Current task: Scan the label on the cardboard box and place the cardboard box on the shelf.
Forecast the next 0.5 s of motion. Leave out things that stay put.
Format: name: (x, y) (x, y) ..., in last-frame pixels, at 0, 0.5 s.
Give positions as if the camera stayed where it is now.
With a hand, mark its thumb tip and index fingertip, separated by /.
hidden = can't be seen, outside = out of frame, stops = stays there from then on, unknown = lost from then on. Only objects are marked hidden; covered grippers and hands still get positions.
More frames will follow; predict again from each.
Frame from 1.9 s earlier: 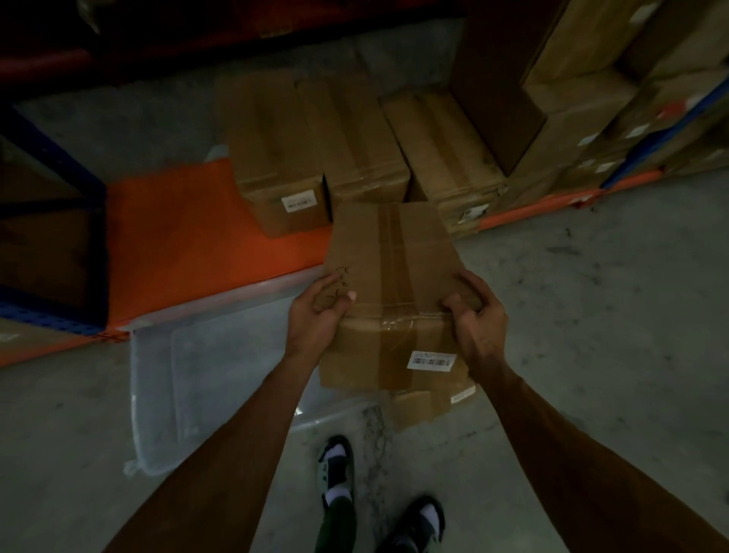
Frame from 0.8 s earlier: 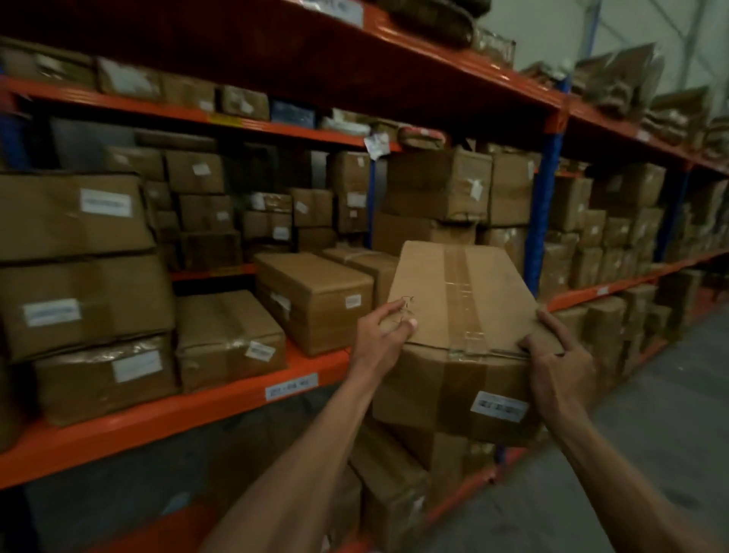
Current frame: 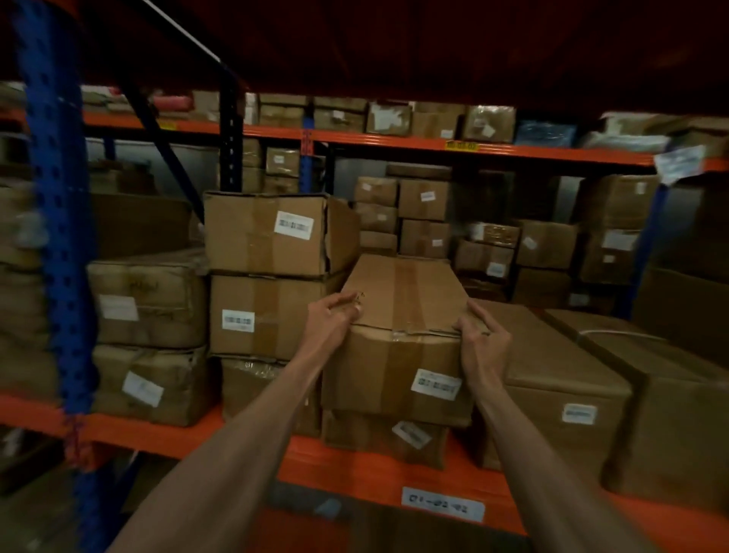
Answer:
left hand: (363, 305)/(360, 291) (371, 318)/(374, 304)
right hand: (456, 320)/(466, 299) (438, 327)/(443, 319)

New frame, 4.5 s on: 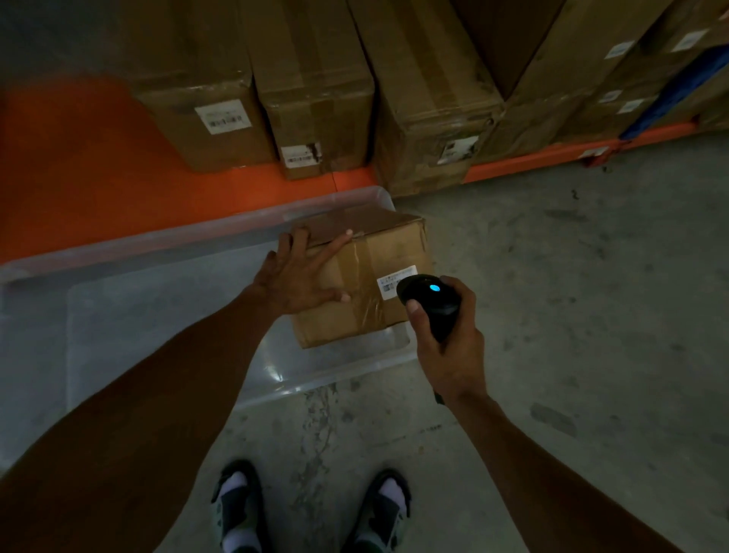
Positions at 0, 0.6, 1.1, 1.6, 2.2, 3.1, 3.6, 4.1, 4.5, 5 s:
cardboard box with shiny tape and barcode label: (359, 277) (352, 275) (350, 277) (348, 298) (363, 282) (350, 249) (337, 252) (336, 234) (337, 234) (331, 257)
black handheld barcode scanner: (434, 312) (419, 309) (402, 307) (383, 356) (361, 415) (350, 346) (329, 330) (329, 319) (333, 319) (332, 334)
left hand: (352, 296)/(345, 229) (344, 291)/(339, 224) (339, 299)/(336, 236) (347, 328)/(344, 268) (349, 290)/(352, 233) (352, 279)/(378, 245) (327, 265)/(355, 243) (313, 244)/(350, 221) (314, 245)/(351, 221) (342, 266)/(353, 232)
right hand: (413, 307)/(440, 278) (403, 305)/(432, 276) (390, 304)/(419, 276) (376, 339)/(408, 312) (355, 393)/(383, 364) (338, 350)/(352, 316) (318, 320)/(329, 293) (316, 317)/(328, 292) (318, 311)/(332, 290) (398, 219)/(398, 216)

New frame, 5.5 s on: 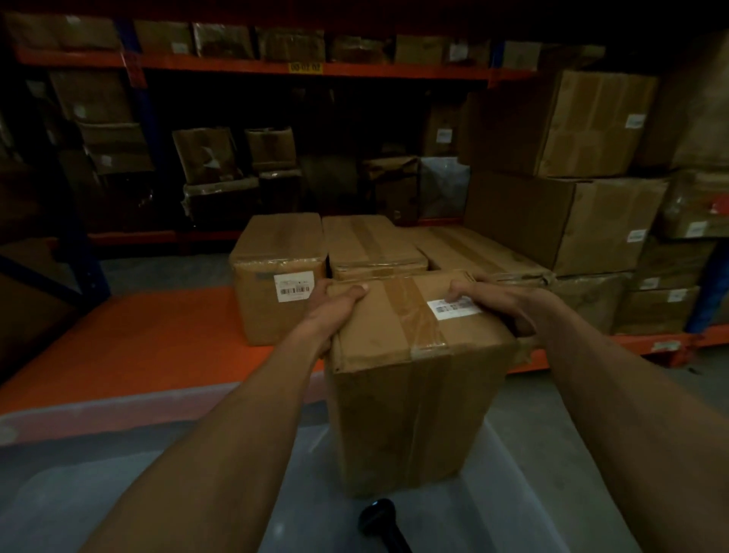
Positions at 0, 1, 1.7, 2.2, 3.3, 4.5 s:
cardboard box with shiny tape and barcode label: (416, 376) hidden hidden hidden outside outside

